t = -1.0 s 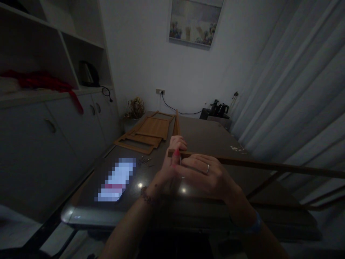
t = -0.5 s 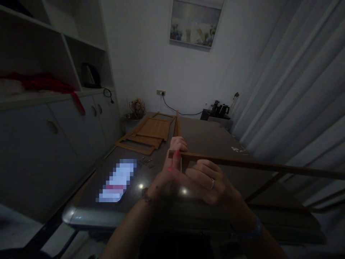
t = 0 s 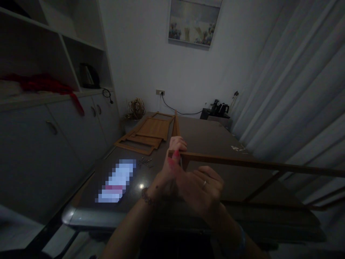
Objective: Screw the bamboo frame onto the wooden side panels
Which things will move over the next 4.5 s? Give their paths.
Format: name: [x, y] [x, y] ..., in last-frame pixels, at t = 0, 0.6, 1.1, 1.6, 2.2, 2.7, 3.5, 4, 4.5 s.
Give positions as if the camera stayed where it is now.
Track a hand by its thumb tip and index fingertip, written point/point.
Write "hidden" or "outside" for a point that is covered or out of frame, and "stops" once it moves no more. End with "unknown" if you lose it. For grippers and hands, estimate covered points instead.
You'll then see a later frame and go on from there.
right hand: [180, 177]/[168, 167] [180, 183]/[168, 174] [173, 180]/[175, 179] [180, 169]/[175, 163] [186, 179]/[174, 173] [185, 171]/[184, 176] [188, 171]/[193, 176] [181, 174]/[192, 173] [181, 172]/[189, 177]

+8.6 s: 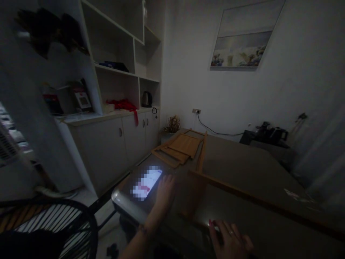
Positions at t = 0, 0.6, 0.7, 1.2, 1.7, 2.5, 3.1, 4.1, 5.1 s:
long bamboo ladder frame: [264, 204] [295, 208] [300, 210] [301, 211] [305, 216] [276, 204] [270, 203] [268, 201] [267, 204]
left hand: [174, 186]/[177, 181] [177, 184]/[178, 178] [178, 184]/[179, 178] [183, 187]/[181, 180] [179, 216]/[180, 219] [187, 225]/[186, 226] [187, 227]/[186, 225] [190, 224]/[186, 218] [189, 227]/[188, 216]
right hand: [212, 228]/[211, 225] [212, 222]/[212, 226] [213, 223]/[212, 225] [214, 225]/[213, 227] [209, 219]/[206, 217] [200, 225]/[203, 223] [201, 224]/[202, 227] [200, 226]/[202, 226] [188, 203]/[201, 209]

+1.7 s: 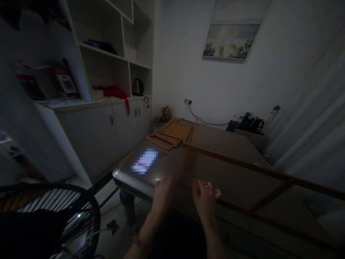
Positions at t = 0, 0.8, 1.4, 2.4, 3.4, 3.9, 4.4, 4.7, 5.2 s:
long bamboo ladder frame: [261, 170] [244, 164] [240, 164] [239, 163] stops
left hand: [174, 183]/[175, 186] [180, 189]/[179, 190] [180, 191]/[180, 189] [183, 188]/[179, 185] [182, 189]/[181, 183] [183, 190]/[181, 184] [182, 189]/[182, 172] stops
right hand: [197, 182]/[195, 183] [191, 187]/[193, 187] [191, 187]/[192, 189] [191, 188]/[192, 189] [182, 172]/[191, 176] [183, 166]/[187, 176] [182, 167]/[185, 176] [187, 175]/[190, 177] [195, 201]/[190, 202]

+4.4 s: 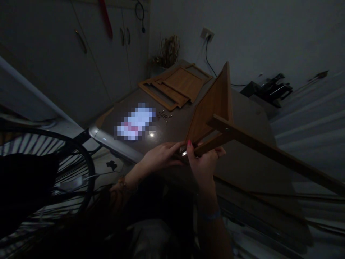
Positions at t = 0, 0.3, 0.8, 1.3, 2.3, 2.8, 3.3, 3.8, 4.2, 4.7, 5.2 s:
metal hex key: hidden hidden hidden hidden [190, 166] [184, 170] [179, 175] [178, 175] [179, 175] [175, 171] [179, 170]
long bamboo ladder frame: [280, 157] [279, 155] [277, 155] [276, 154] [273, 153] [273, 153] [270, 150] [269, 146] stops
right hand: [188, 142]/[189, 151] [194, 154]/[196, 153] [197, 182]/[190, 180] [195, 183]/[187, 182] [189, 182]/[184, 169] [185, 184]/[185, 174] [184, 181]/[180, 173] [183, 184]/[180, 177] [180, 182]/[177, 179] [174, 180]/[169, 181] [178, 178]/[173, 178]

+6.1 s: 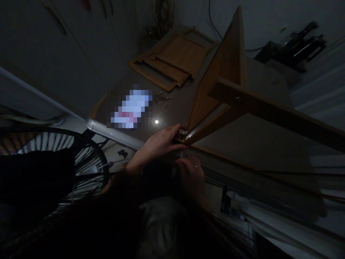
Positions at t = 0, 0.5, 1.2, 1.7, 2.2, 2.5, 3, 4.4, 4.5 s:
long bamboo ladder frame: [292, 119] [292, 119] [293, 119] [292, 119] [292, 119] [292, 119] [293, 120] [321, 143] [319, 144]
wooden shelf panel: [220, 73] [220, 73] [219, 73] [220, 73] [220, 72] [219, 73] [219, 74] [229, 47] [228, 47]
left hand: [186, 148]/[185, 130] [186, 147]/[182, 140] [185, 146]/[181, 142] [185, 144]/[181, 142] [185, 143]/[181, 142] [185, 143]/[181, 142] [186, 143]/[182, 143] [268, 87]/[234, 98] [268, 90]/[233, 99]

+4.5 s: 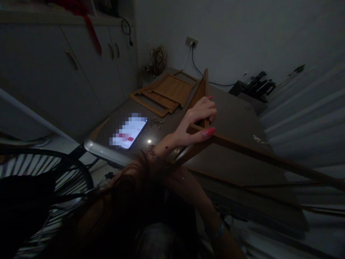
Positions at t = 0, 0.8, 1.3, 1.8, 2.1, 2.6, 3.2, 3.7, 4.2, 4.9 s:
long bamboo ladder frame: [270, 159] [267, 168] [264, 164] [256, 160] stops
wooden shelf panel: [201, 96] [201, 98] [201, 99] [198, 115] stops
left hand: [222, 125]/[205, 129] [220, 129]/[203, 134] [223, 128]/[204, 132] [194, 129]/[192, 119] [150, 188]/[152, 194] [165, 187]/[170, 187] [164, 185]/[173, 186] [164, 186]/[166, 188] [161, 183]/[163, 189] [170, 184]/[169, 187]
right hand: [167, 184]/[162, 181] [166, 186]/[165, 180] [171, 185]/[165, 193] [166, 187]/[163, 187] [167, 187]/[165, 186] [167, 186]/[166, 187] [167, 185]/[167, 188] [167, 186]/[168, 186] [168, 188]/[163, 182] [168, 190]/[163, 179]

